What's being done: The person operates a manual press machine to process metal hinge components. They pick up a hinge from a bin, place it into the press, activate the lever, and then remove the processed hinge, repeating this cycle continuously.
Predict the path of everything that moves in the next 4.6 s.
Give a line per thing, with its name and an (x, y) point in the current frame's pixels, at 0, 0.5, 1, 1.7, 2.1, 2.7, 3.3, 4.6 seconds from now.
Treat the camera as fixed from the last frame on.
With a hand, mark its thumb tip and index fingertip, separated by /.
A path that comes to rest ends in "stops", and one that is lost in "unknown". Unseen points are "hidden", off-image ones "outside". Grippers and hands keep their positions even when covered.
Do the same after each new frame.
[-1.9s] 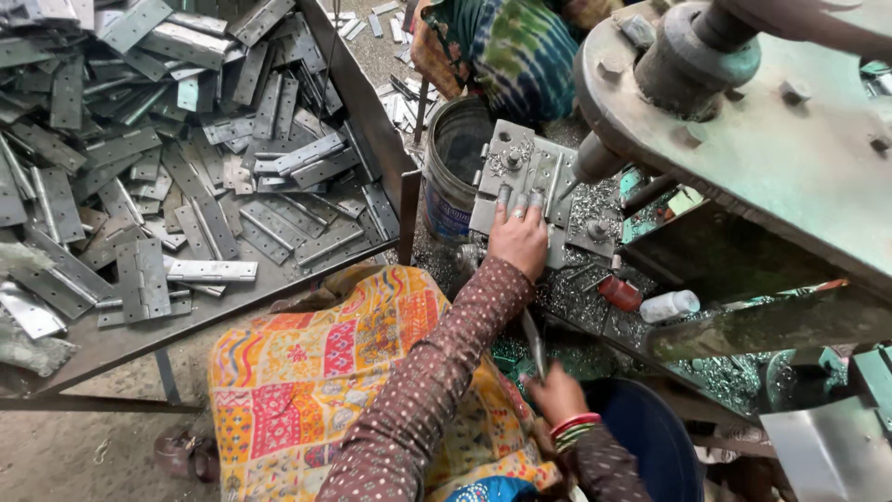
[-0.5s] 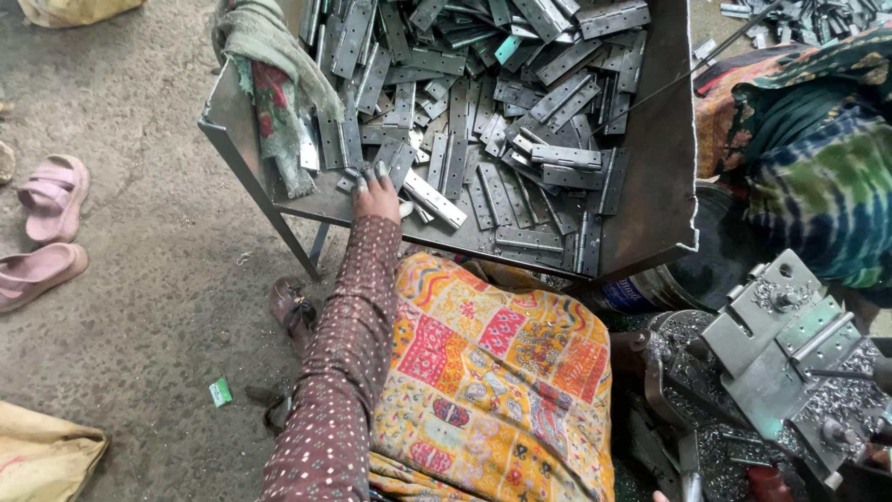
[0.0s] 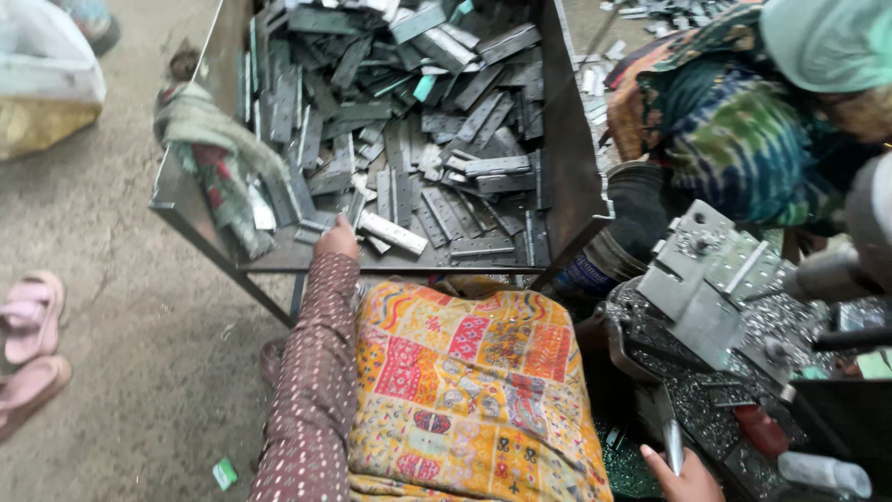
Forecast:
steel press lever handle: (670, 435) (673, 424) (664, 430) (627, 425) (645, 419) (634, 424) (656, 419) (649, 424)
steel butt hinge: (743, 272) (743, 272) (743, 272) (759, 240) hidden hidden hidden hidden
steel butt hinge: (355, 209) (708, 277) (787, 323) (777, 294) (786, 274) (781, 261) hidden hidden
steel butt hinge: hidden hidden hidden hidden hidden hidden (699, 331) (737, 301)
left hand: (346, 232)/(340, 220) (626, 268)/(635, 241) (715, 346)/(719, 329) (715, 320)/(713, 308) (729, 309)/(727, 300) (730, 296)/(731, 283) (724, 363)/(726, 348) (717, 324)/(714, 308)
right hand: (644, 443)/(661, 459) (654, 447)/(674, 465) (640, 448)/(662, 460) (613, 448)/(639, 450) (622, 447)/(647, 457) (611, 447)/(632, 456) (637, 441)/(656, 461) (625, 459)/(646, 463)

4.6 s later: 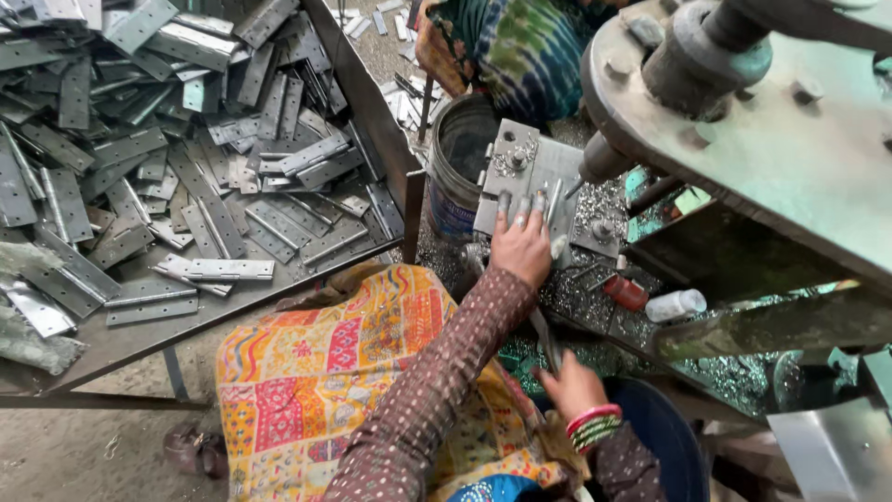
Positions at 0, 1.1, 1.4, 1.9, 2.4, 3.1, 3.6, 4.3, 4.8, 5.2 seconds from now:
steel press lever handle: (545, 339) (547, 337) (538, 347) (536, 346) (541, 337) (573, 335) (565, 351) (558, 325) (562, 333) (556, 336)
steel butt hinge: (552, 206) (546, 193) (552, 191) (556, 184) (559, 157) (564, 167) stops
shiny steel butt hinge: (230, 269) (230, 269) (230, 269) (230, 269) (230, 269) (238, 290) (225, 253) (569, 227) (562, 241) (563, 218)
left hand: (543, 235)/(538, 221) (544, 235)/(536, 233) (544, 235)/(537, 231) (545, 226)/(541, 216) (528, 215)/(526, 213) (238, 286)/(247, 271) (227, 273)/(218, 258) (538, 248)/(552, 221) (547, 282)/(545, 254) (554, 250)/(552, 227)
right hand: (538, 379)/(556, 372) (529, 366)/(552, 364) (526, 372)/(547, 367) (524, 373)/(546, 367) (524, 374)/(537, 365) (557, 365)/(575, 367) (619, 397)/(622, 411) (571, 347)/(584, 329) (559, 363)/(578, 349) (550, 359)/(570, 352)

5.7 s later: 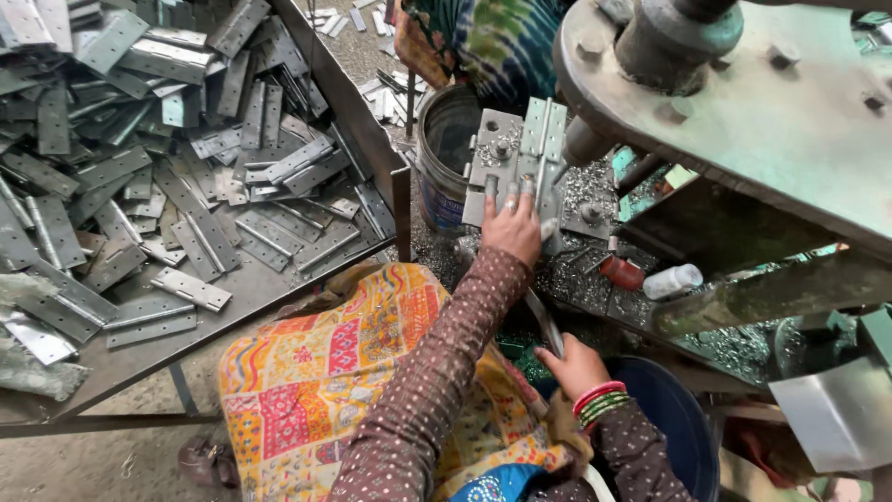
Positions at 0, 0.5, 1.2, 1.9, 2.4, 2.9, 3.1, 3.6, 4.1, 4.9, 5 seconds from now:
steel press lever handle: (545, 322) (540, 324) (526, 337) (520, 314) (519, 323) (534, 331) (530, 323) (538, 332) (540, 328) (525, 336) (526, 334)
shiny steel butt hinge: (538, 188) (538, 161) (541, 144) hidden hidden hidden hidden hidden hidden hidden hidden
steel butt hinge: hidden hidden hidden hidden (498, 202) (533, 205) (533, 195) (541, 201) (534, 191) (529, 178) (532, 175)
left hand: (529, 223)/(528, 208) (533, 210)/(530, 197) (527, 193)/(529, 186) (500, 235)/(497, 215) (480, 235)/(482, 207) (530, 233)/(526, 216) (531, 237)/(527, 220) (528, 239)/(526, 231) (528, 223)/(521, 214) stops
right hand: (534, 360)/(556, 364) (530, 362)/(552, 364) (517, 363)/(537, 357) (527, 350)/(540, 349) (512, 352)/(531, 348) (529, 362)/(547, 360) (533, 356)/(551, 352) (531, 357)/(549, 351) (526, 354)/(550, 349) (519, 360)/(537, 354) (519, 362)/(538, 355)

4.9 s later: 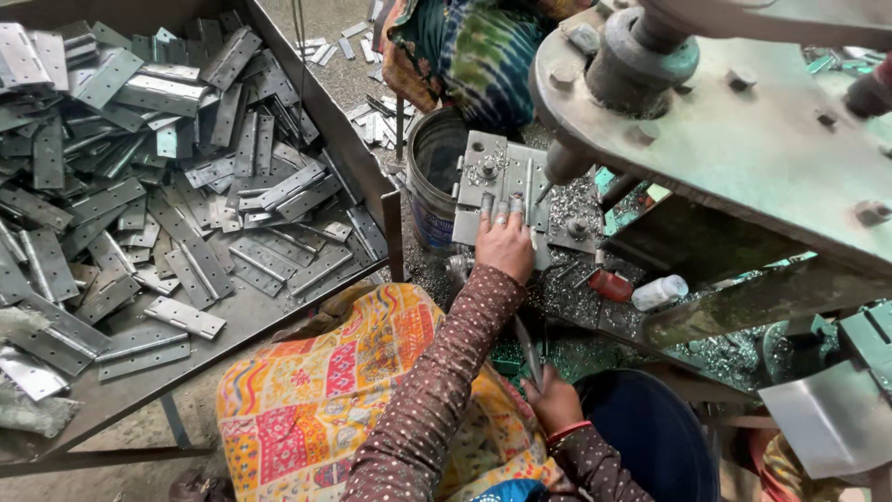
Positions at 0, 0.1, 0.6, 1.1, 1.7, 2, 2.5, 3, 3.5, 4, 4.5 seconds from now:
steel press lever handle: (528, 351) (529, 350) (527, 348) (528, 344) (493, 331) hidden hidden hidden hidden hidden hidden
steel butt hinge: (527, 195) (530, 192) (532, 186) (533, 165) (509, 168) stops
bent wire rake: (301, 59) (301, 59) (301, 59) (297, 64) (293, 70) (290, 73) (263, 170) (236, 264) (206, 99) (202, 74) (204, 215)
left hand: (525, 234)/(520, 231) (525, 234)/(520, 228) (521, 236)/(518, 227) (526, 221)/(523, 213) (356, 260)/(342, 237) (316, 226)/(306, 215) (296, 225)/(293, 210) (283, 287)/(278, 278) (241, 166)/(247, 174) (219, 137)/(203, 110) (214, 313)/(198, 276)
right hand: (524, 376)/(541, 369) (523, 378)/(542, 370) (522, 377)/(543, 370) (521, 376)/(536, 371) (333, 179)/(321, 140) (298, 8)/outside outside (273, 243)/(236, 238) (350, 107)/(353, 102) stops

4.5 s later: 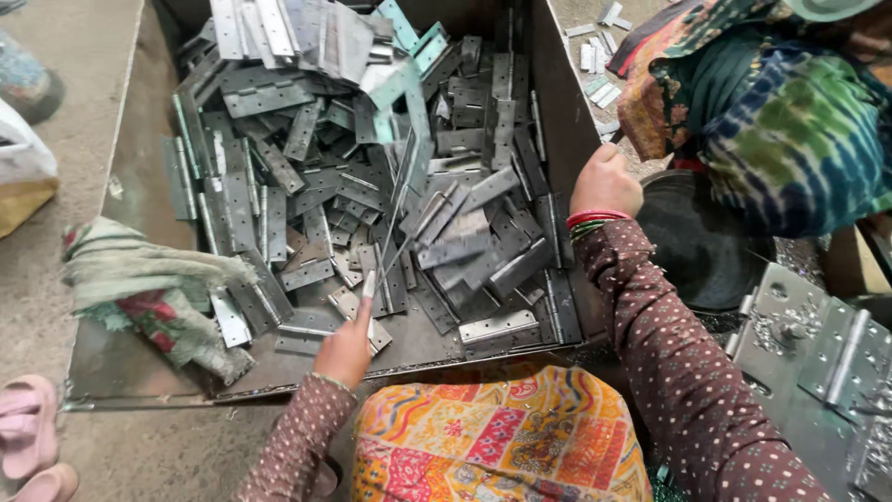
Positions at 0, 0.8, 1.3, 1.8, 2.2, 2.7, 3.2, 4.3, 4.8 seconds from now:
bent wire rake: (394, 216) (375, 146) (354, 248) (470, 77) (448, 121) (458, 146) (485, 160) (482, 158) (465, 247)
heap of steel hinges: (376, 174) (380, 187) (376, 199) (363, 196) (375, 192) (379, 202) (374, 204) (381, 206) (389, 209)
left hand: (367, 326)/(367, 282) (362, 227)/(358, 195) (343, 350)/(340, 304) (461, 127)/(456, 100) (416, 207)/(422, 164) (426, 250)/(427, 205) (460, 224)/(460, 205) (465, 218)/(461, 197) (418, 355)/(424, 300)
right hand: (607, 163)/(613, 160) (598, 173)/(608, 167) (608, 171)/(616, 168) (604, 179)/(611, 175) (606, 177)/(612, 173) (605, 176)/(612, 173) (609, 180)/(612, 180) (612, 183)/(616, 182) (607, 187)/(614, 184)

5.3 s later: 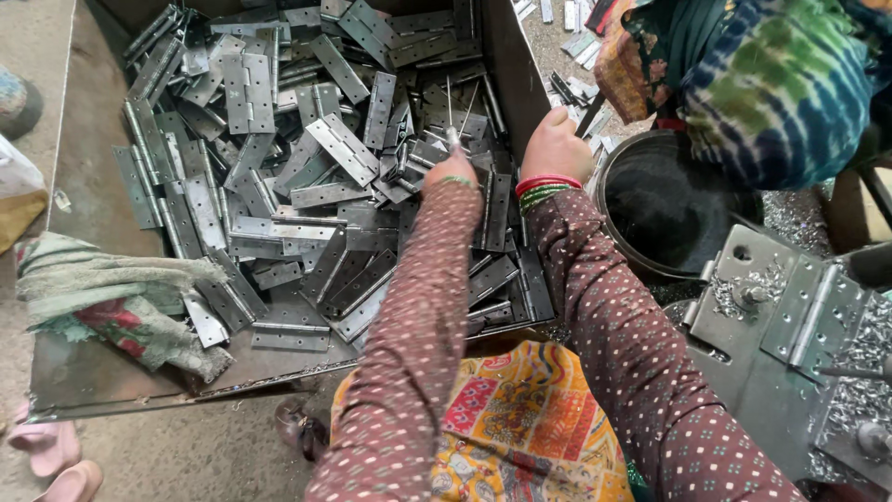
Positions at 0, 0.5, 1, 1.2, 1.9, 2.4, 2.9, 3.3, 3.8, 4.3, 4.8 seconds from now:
bent wire rake: (459, 109) (463, 211) (395, 119) (385, 102) (346, 274) (228, 128) (287, 248) (133, 259) (138, 201) (222, 275) (238, 270)
heap of steel hinges: (328, 181) (339, 190) (330, 197) (331, 193) (331, 214) (354, 211) (345, 224) (334, 222) (352, 211) (328, 218) (340, 220)
left hand: (457, 155)/(457, 185) (429, 300)/(432, 250) (367, 241)/(364, 196) (374, 160)/(365, 128) (317, 396)/(320, 342) (259, 215)/(237, 181) (298, 356)/(281, 312) (195, 346)/(160, 311) (203, 260)/(164, 240) (270, 366)/(235, 335) (274, 369)/(246, 336)
right hand: (557, 131)/(563, 126) (552, 133)/(558, 131) (557, 132)/(564, 128) (560, 135)/(568, 130) (563, 122)/(568, 121) (568, 117)/(573, 116) (563, 104)/(569, 98) (559, 111)/(569, 104) (560, 120)/(574, 101) (564, 103)/(573, 98) (565, 108)/(575, 96)

